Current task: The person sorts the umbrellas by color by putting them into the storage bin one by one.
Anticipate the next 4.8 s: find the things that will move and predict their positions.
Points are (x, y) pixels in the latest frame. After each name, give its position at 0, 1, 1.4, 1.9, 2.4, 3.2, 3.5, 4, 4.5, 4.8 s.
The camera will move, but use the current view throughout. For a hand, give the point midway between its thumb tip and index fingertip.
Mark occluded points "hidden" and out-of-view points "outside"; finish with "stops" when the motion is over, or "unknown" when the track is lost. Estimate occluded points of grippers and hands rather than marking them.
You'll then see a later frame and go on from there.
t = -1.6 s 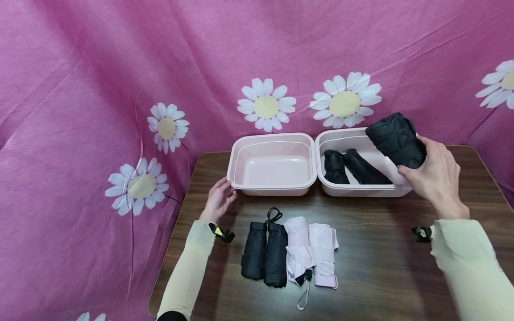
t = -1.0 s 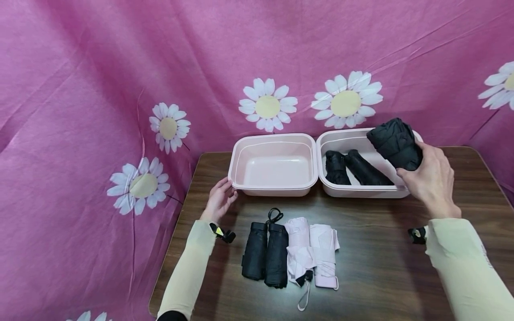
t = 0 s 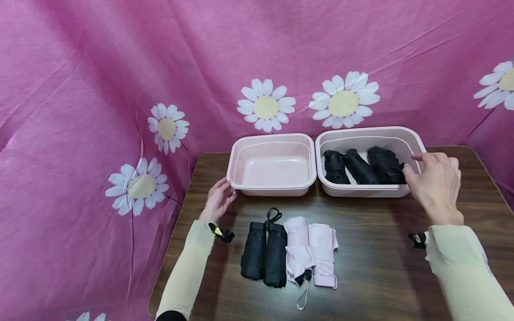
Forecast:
right hand: (422, 161) (383, 173) (353, 207) (337, 244) (333, 252) (338, 253) (340, 254) (337, 256) (338, 255) (340, 252)

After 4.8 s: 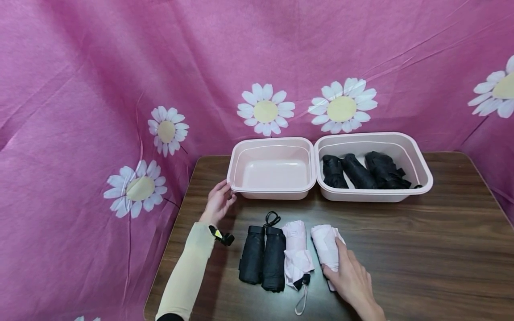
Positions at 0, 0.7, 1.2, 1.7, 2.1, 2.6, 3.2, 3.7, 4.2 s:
pale pink folded umbrella: (328, 255) (341, 240) (344, 231) (346, 220) (349, 206) (350, 189) (347, 170) (342, 160) (331, 155)
right hand: (339, 255) (352, 241) (356, 233) (359, 223) (362, 211) (362, 194) (361, 174) (353, 164) (340, 159)

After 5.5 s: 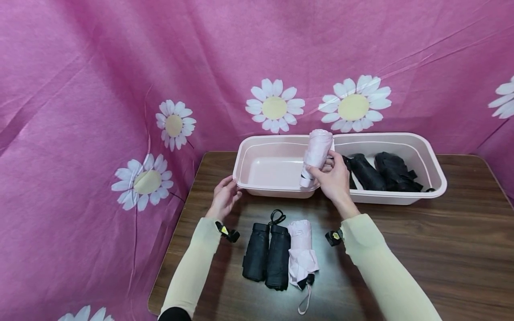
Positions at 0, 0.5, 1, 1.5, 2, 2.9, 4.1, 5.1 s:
pale pink folded umbrella: (316, 157) (313, 157) (301, 171) stops
right hand: (325, 158) (324, 158) (327, 160) (337, 159) (339, 181) (311, 237) (311, 245) (313, 245)

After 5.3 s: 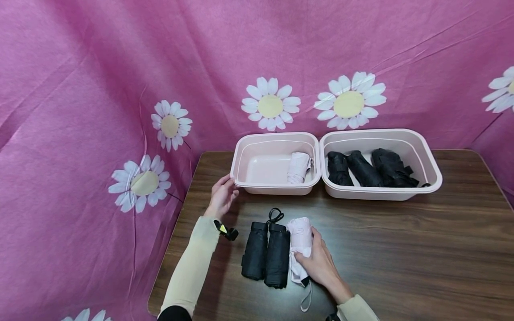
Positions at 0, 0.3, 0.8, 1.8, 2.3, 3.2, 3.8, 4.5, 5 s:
pale pink folded umbrella with wrist strap: (300, 250) (301, 249) (304, 247) (308, 237) (310, 231) (317, 211) (321, 196) (320, 178) (315, 168)
right hand: (311, 242) (313, 241) (315, 238) (319, 229) (323, 223) (330, 204) (334, 189) (334, 172) (330, 162)

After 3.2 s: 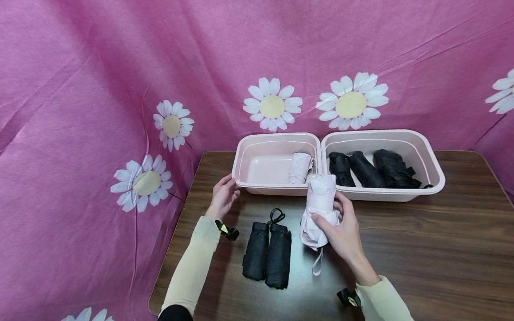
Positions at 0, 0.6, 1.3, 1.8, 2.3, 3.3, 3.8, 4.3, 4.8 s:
pale pink folded umbrella with wrist strap: (319, 211) (323, 197) (321, 179) (317, 168) (310, 163) (296, 165) (289, 163) (281, 160) (265, 169)
right hand: (332, 204) (336, 190) (336, 173) (332, 162) (323, 156) (310, 159) (301, 157) (299, 157) (307, 161)

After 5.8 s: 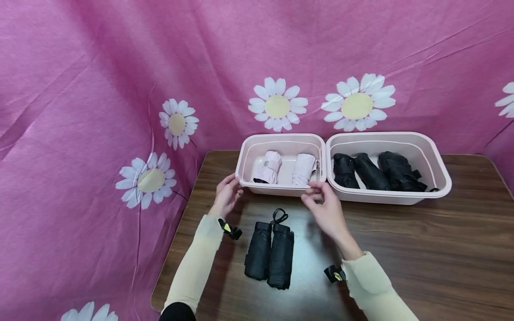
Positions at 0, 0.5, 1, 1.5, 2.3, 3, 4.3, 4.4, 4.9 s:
black folded umbrella: (281, 257) (281, 257) (281, 257) (280, 257) (282, 257) (284, 258) (288, 245) (288, 244) (295, 233)
right hand: (312, 191) (294, 225) (288, 249) (285, 252) (290, 254) (292, 254) (295, 242) (295, 241) (303, 230)

